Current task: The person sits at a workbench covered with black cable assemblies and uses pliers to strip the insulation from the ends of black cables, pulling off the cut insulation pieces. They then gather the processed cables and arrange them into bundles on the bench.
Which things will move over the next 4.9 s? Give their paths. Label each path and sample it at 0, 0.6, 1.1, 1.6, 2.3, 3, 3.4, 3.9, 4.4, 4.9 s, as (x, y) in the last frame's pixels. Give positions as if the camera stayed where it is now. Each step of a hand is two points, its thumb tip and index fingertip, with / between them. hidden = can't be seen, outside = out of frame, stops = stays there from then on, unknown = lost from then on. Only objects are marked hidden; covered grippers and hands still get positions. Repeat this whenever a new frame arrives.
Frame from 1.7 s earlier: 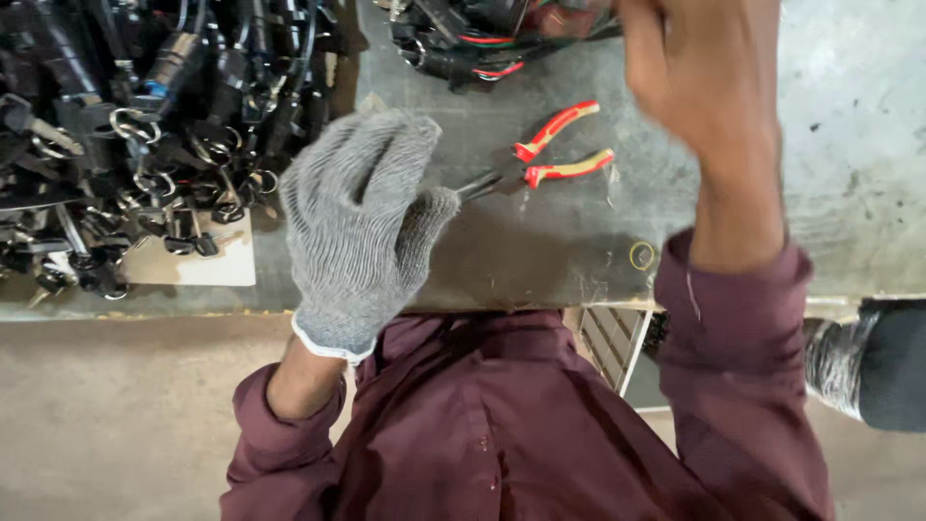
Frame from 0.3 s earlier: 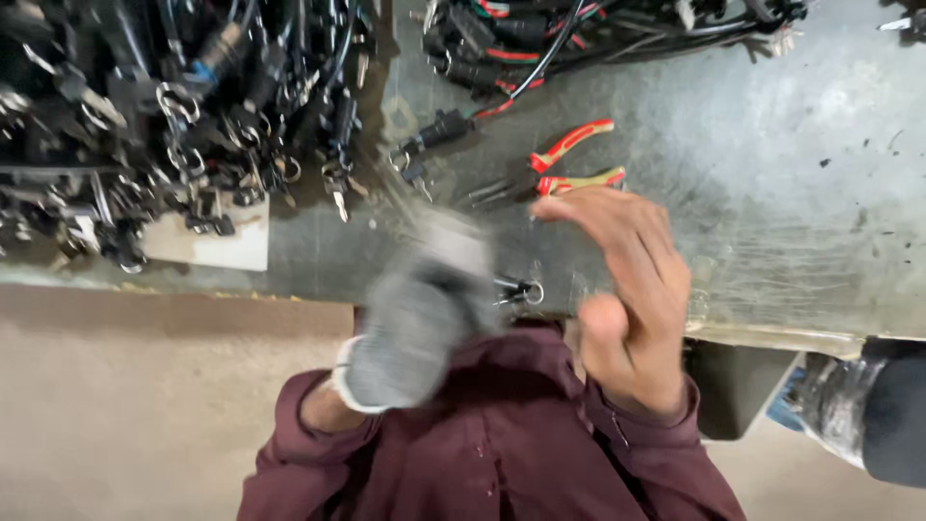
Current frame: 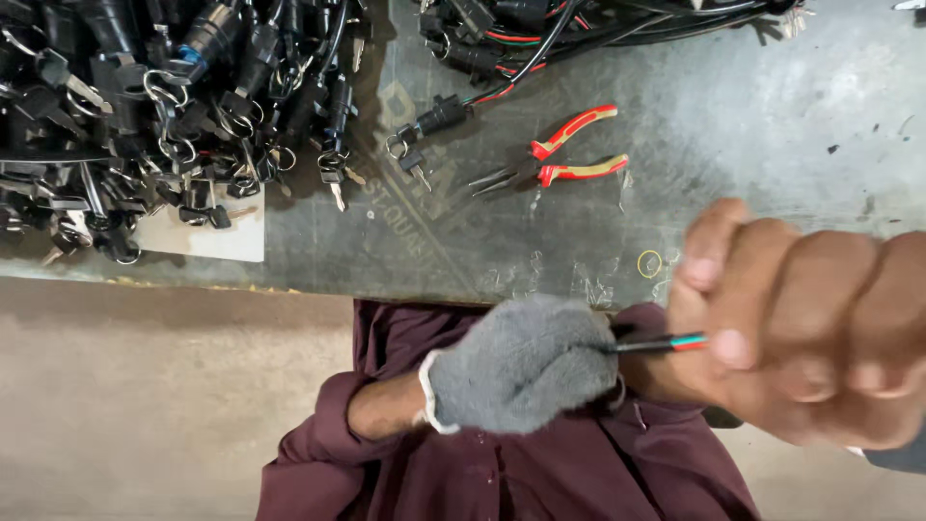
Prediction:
red and yellow long-nose pliers: (548, 162) (548, 162) (548, 162) (548, 162) (548, 162) (588, 179) (526, 238) (518, 248) (524, 262) (518, 261)
black cable with ignition switch: (644, 344) (382, 216) (344, 202) (431, 146) (439, 170) (530, 149) (565, 195) (528, 160) (553, 182) (554, 169)
left hand: (591, 378)/(597, 359) (464, 238)/(452, 199) (492, 276)/(462, 227) (498, 267)/(462, 207) (503, 278)/(508, 251) (474, 259)/(487, 228) (511, 299)/(493, 204) (493, 280)/(466, 200) (459, 276)/(469, 220) (479, 283)/(471, 205)
right hand: (896, 367)/(859, 362) (495, 259)/(496, 216) (516, 267)/(497, 226) (499, 254)/(486, 248) (493, 290)/(475, 240) (559, 205)/(567, 180) (505, 239)/(518, 216) (504, 256)/(517, 224) (506, 271)/(526, 246) (492, 265)/(513, 244)

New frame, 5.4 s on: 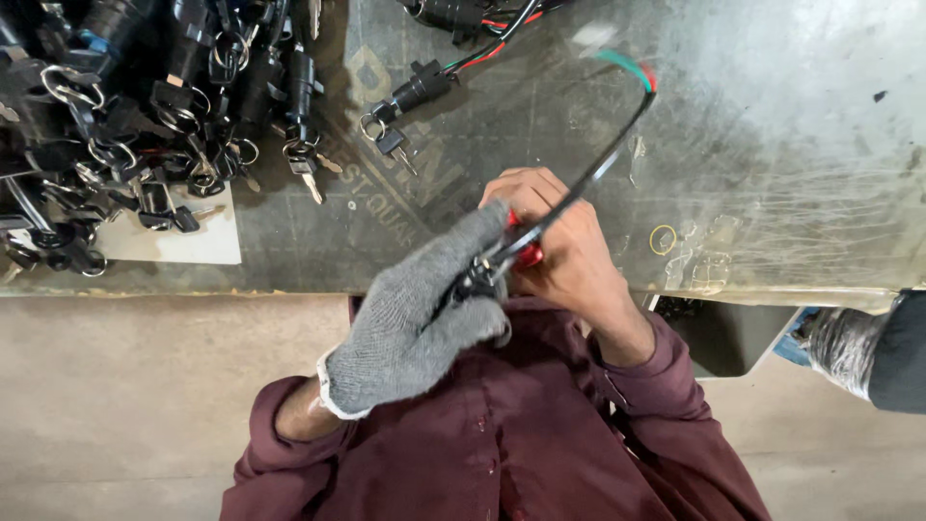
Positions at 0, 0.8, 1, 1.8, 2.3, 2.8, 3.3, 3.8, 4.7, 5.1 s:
red and yellow long-nose pliers: (524, 243) (539, 204) (561, 172) (683, 142) stops
black cable with ignition switch: (567, 200) (460, 156) hidden hidden hidden hidden hidden hidden hidden hidden
black cable with ignition switch: hidden hidden hidden (639, 140) (438, 276) (642, 384) (519, 176) (335, 240) (335, 180) (335, 272)
left hand: (496, 317)/(489, 220) (432, 229)/(386, 154) (331, 89)/outside (481, 272)/(492, 243) (425, 285)/(449, 274) (626, 425)/(614, 357) (472, 285)/(509, 270) (465, 256)/(448, 206) (501, 277)/(506, 206) (492, 314)/(500, 274)
right hand: (487, 240)/(504, 217) (511, 215)/(551, 178) (508, 200)/(569, 138) (644, 177)/(579, 210) (473, 311)/(478, 290) outside/(860, 439) (560, 227)/(522, 203) (488, 258)/(487, 203) (493, 255)/(498, 261) (500, 300)/(444, 269)

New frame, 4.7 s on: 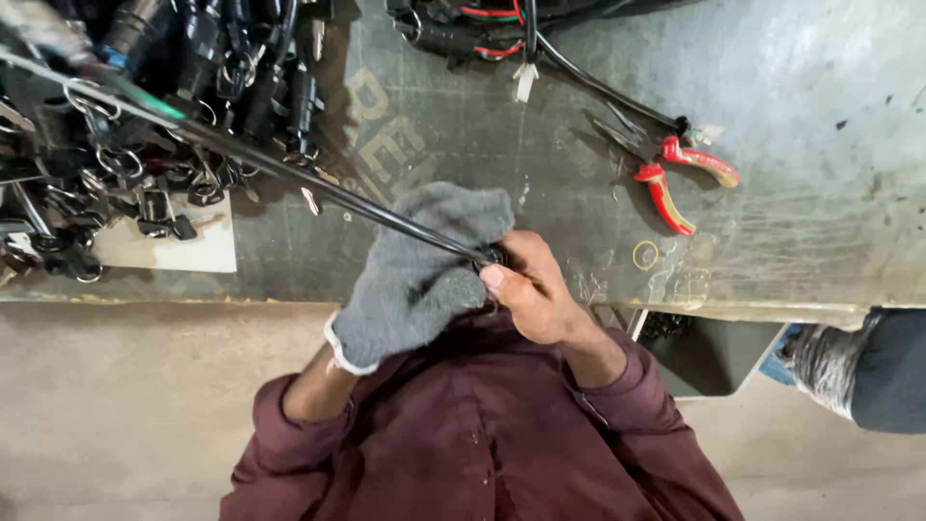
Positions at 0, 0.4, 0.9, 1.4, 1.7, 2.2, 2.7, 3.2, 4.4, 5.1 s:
red and yellow long-nose pliers: (661, 162) (661, 162) (661, 162) (706, 177) (546, 261) (517, 253) (525, 264) (510, 267) (539, 266) (534, 194)
black cable with ignition switch: (333, 192) (330, 280) (389, 126) (519, 141) (559, 176) (546, 210) (551, 168) (545, 146) (619, 259) hidden
black cable assembly with white connector: (590, 80) (590, 80) (590, 80) (584, 105) (510, 138) (521, 138) (520, 148) (516, 141) (583, 127) (583, 127)
left hand: (490, 287)/(496, 219) (481, 321)/(489, 283) (438, 224)/(450, 191) (461, 272)/(487, 223) (471, 291)/(485, 232) (477, 347)/(460, 229) (475, 294)/(461, 224) (451, 271)/(461, 209) (495, 351)/(518, 237) (226, 170)/(102, 118)
right hand: (484, 267)/(489, 274) (490, 311)/(436, 281) (483, 289)/(538, 201) (709, 171)/(756, 140) (505, 265)/(519, 231) (464, 255)/(502, 233) (488, 254)/(515, 243) (476, 285)/(504, 250) (506, 249)/(511, 232) (508, 95)/(549, 59)

